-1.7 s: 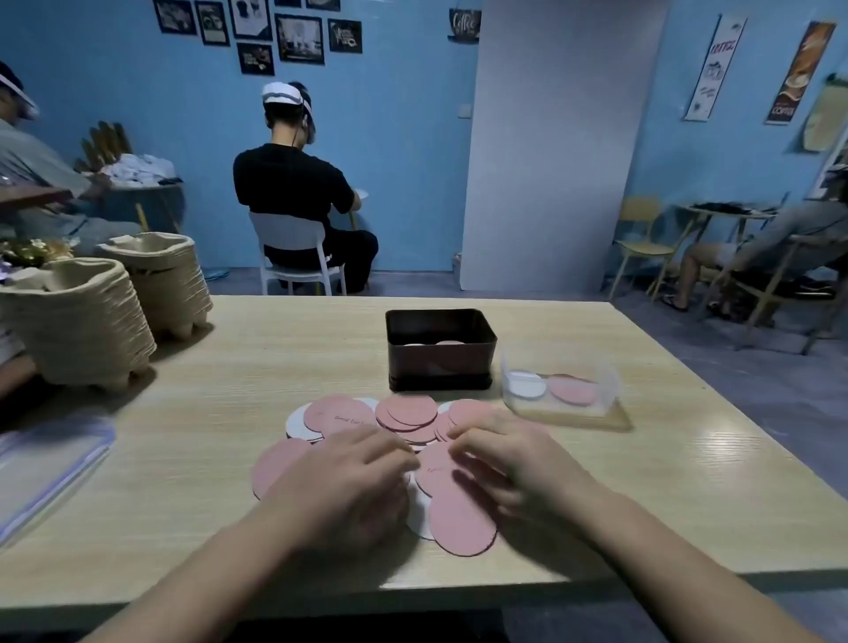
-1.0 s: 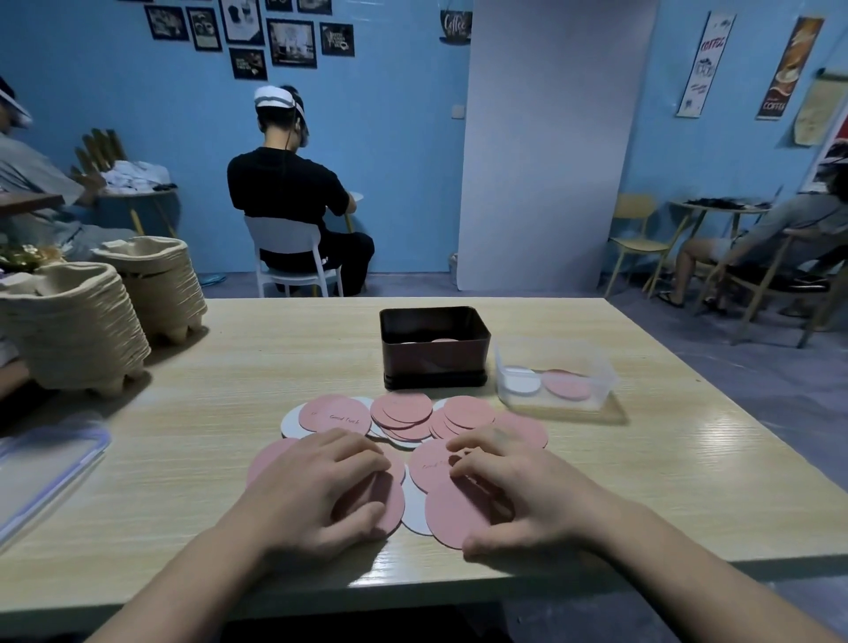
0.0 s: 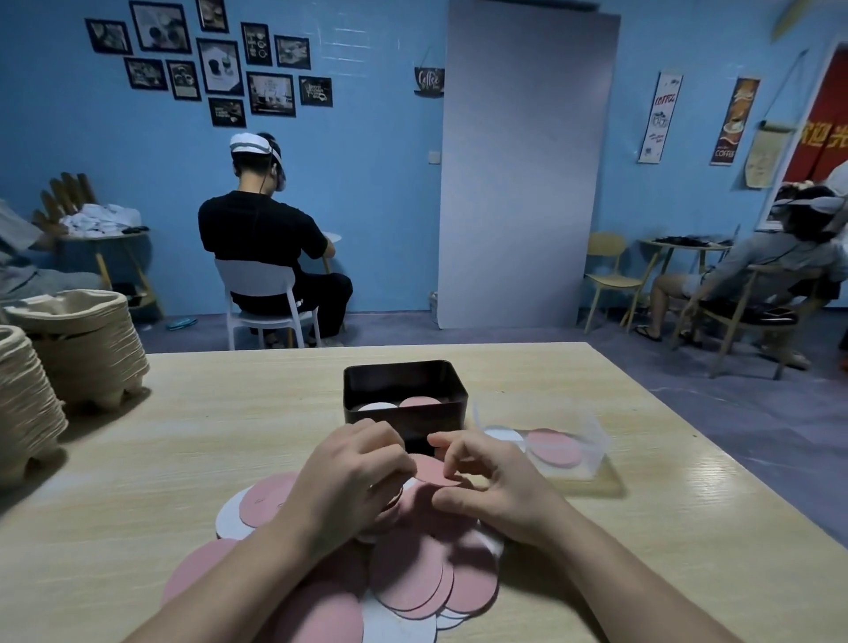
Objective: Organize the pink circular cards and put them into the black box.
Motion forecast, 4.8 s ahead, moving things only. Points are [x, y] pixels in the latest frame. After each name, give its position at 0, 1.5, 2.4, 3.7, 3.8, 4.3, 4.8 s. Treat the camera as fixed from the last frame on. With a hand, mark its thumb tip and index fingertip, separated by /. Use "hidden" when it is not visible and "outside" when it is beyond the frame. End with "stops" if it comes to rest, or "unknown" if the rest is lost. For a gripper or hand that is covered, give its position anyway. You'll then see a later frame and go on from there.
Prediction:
stack of pink circular cards: [432, 472] [448, 499] [435, 494] [427, 497] [436, 495] [464, 523] [439, 510]
left hand: [408, 463]/[405, 469] [385, 533]/[383, 487] [394, 536]/[408, 464] [402, 520]/[409, 495] [405, 520]/[411, 483] [412, 620]/[421, 526] [382, 573]/[383, 496]
right hand: [434, 498]/[452, 478] [447, 533]/[453, 483] [418, 527]/[424, 473] [425, 538]/[441, 508] [433, 534]/[450, 506] [460, 563]/[482, 543] [435, 553]/[454, 523]

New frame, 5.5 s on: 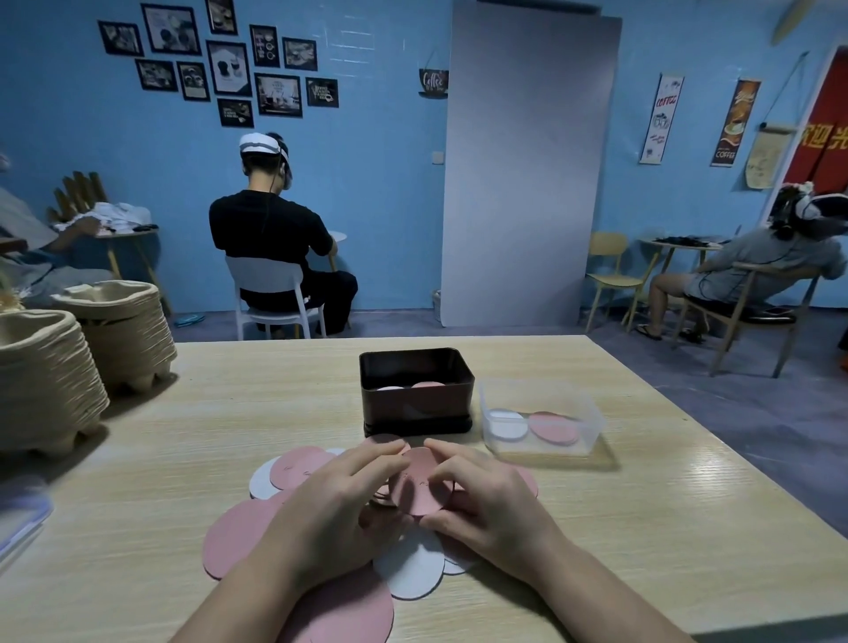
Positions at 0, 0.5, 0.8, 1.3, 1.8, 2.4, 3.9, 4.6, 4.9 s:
stack of pink circular cards: [421, 481] [424, 483] [422, 487] [420, 536] [431, 536] [403, 527] [411, 531] [414, 526] [406, 524]
left hand: [405, 518]/[408, 467] [410, 507]/[403, 501] [395, 519]/[410, 493] [348, 627]/[355, 564] outside/[360, 557] [397, 582]/[379, 507] [329, 570]/[327, 553] [338, 603]/[329, 532] [379, 576]/[368, 519]
right hand: [422, 517]/[443, 491] [418, 523]/[436, 497] [415, 525]/[421, 489] [413, 587]/[422, 544] [426, 584]/[433, 542] [405, 575]/[405, 511] [404, 584]/[407, 522] [408, 576]/[413, 518] [410, 570]/[403, 513]

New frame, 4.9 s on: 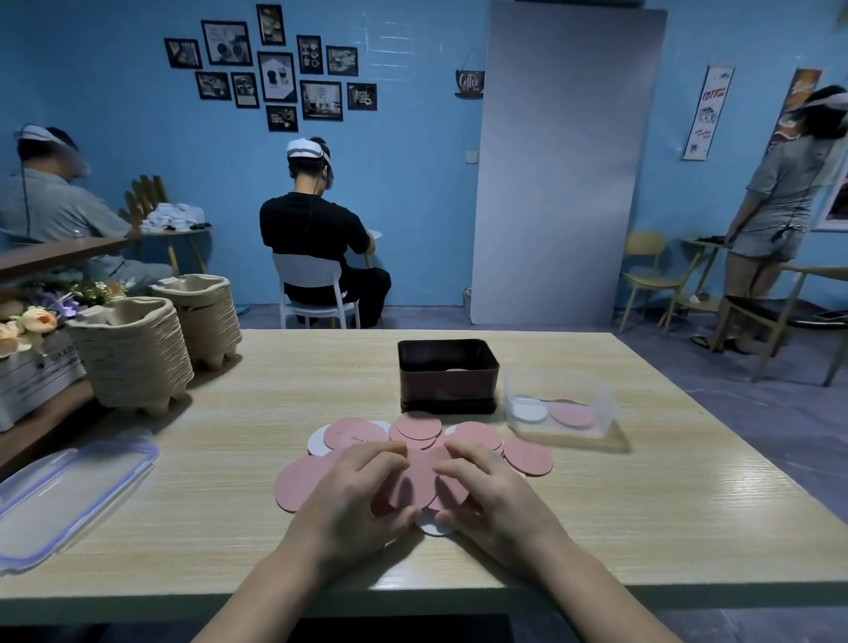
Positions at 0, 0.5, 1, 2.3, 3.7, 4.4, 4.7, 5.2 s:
stack of pink circular cards: [437, 479] [434, 470] [438, 479] [440, 486] [435, 488] [424, 457] [424, 464] [446, 404]
left hand: [415, 516]/[406, 472] [408, 505]/[408, 462] [416, 514]/[415, 484] [366, 539]/[358, 491] [417, 520]/[420, 485] [381, 486]/[383, 453] [352, 477]/[352, 465] [385, 427]/[382, 420]
right hand: [440, 515]/[435, 470] [448, 499]/[455, 480] [436, 512]/[454, 489] [435, 527]/[454, 497] [424, 522]/[453, 497] [417, 488]/[444, 466] [416, 497]/[441, 473] [440, 431]/[463, 414]

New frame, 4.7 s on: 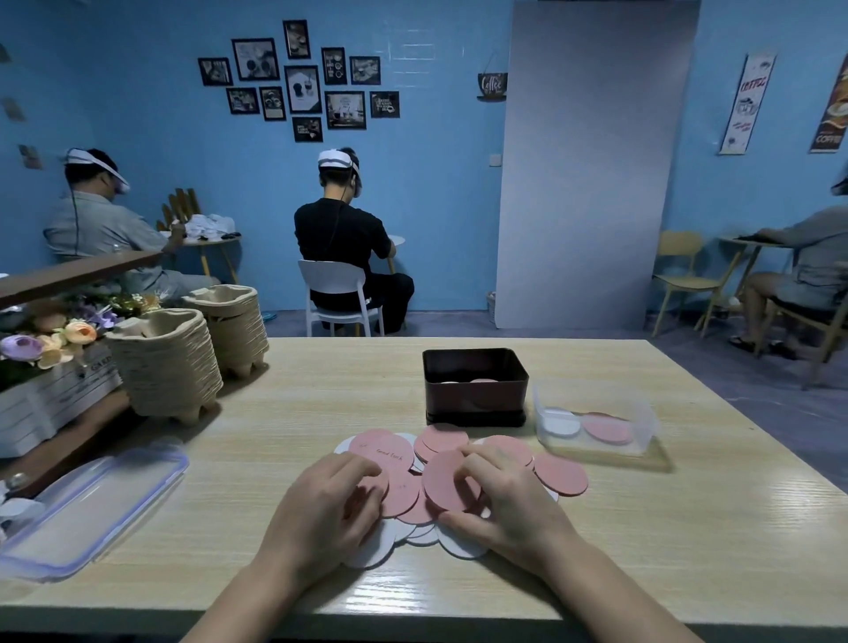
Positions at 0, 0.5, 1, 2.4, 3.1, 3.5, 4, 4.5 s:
stack of pink circular cards: [452, 481] [475, 419] [491, 348] [486, 376] stops
stack of pink circular cards: [445, 437] [445, 437] [445, 437] [445, 437] [442, 440] [463, 431] [458, 439] [479, 439]
left hand: [377, 494]/[377, 481] [411, 442]/[408, 434] [414, 419]/[411, 415] [398, 420]/[398, 423] [381, 451]/[382, 446] [429, 436]/[431, 411] [438, 456]/[438, 430] [443, 469]/[441, 416]
right hand: [443, 517]/[469, 491] [467, 446]/[492, 430] [483, 362]/[501, 348] [495, 374]/[503, 387] [440, 452]/[453, 444] [461, 446]/[475, 428] [456, 462]/[465, 434] [473, 461]/[485, 434]

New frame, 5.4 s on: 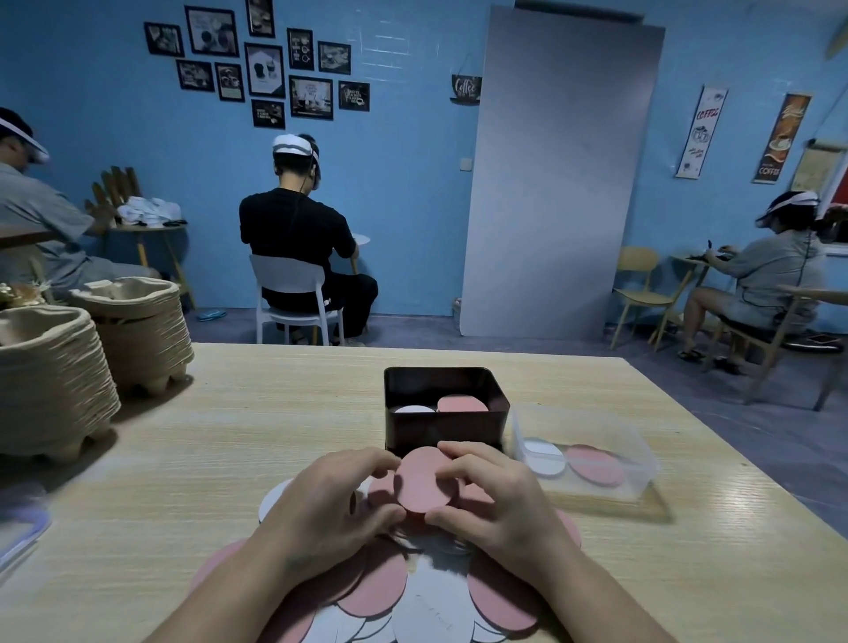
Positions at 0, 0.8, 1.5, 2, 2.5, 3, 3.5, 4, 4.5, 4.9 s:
stack of pink circular cards: [427, 480] [441, 483] [452, 479] [429, 483] [429, 484] [448, 488] [449, 486] [450, 486] [439, 482] [431, 476]
left hand: [403, 513]/[401, 468] [401, 512]/[396, 461] [387, 495]/[375, 462] [414, 522]/[412, 477] [408, 514]/[405, 483] [415, 526]/[413, 470] [405, 531]/[410, 472] [399, 521]/[406, 462] [412, 512]/[404, 481] [403, 504]/[399, 476]
right hand: [428, 511]/[441, 483] [435, 518]/[449, 490] [442, 512]/[459, 487] [428, 520]/[441, 492] [423, 524]/[447, 496] [442, 522]/[466, 498] [440, 524]/[465, 500] [440, 523]/[467, 499] [428, 520]/[434, 473] [434, 509]/[453, 489]

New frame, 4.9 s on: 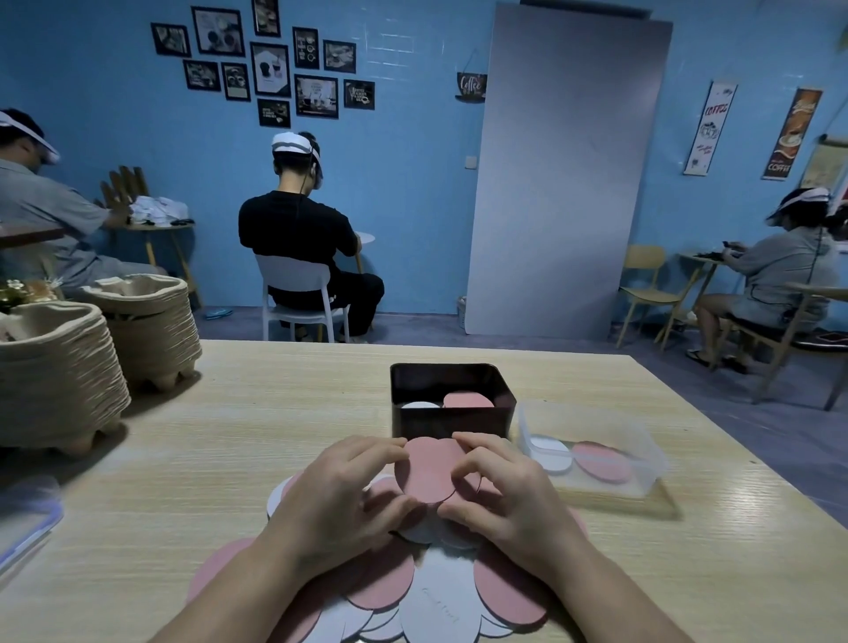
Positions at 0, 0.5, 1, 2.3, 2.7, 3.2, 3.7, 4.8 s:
stack of pink circular cards: [437, 471] [437, 473] [448, 478] [435, 471] [435, 478] [435, 485] [461, 436] [467, 395]
left hand: [410, 498]/[406, 470] [417, 506]/[415, 469] [411, 521]/[408, 468] [413, 510]/[410, 467] [416, 509]/[415, 478] [423, 514]/[411, 493] [409, 490]/[409, 460] [403, 488]/[401, 476]
right hand: [440, 503]/[460, 483] [432, 510]/[457, 485] [438, 511]/[468, 489] [437, 506]/[459, 485] [428, 518]/[458, 490] [431, 522]/[456, 497] [455, 470]/[481, 449] [463, 383]/[486, 379]

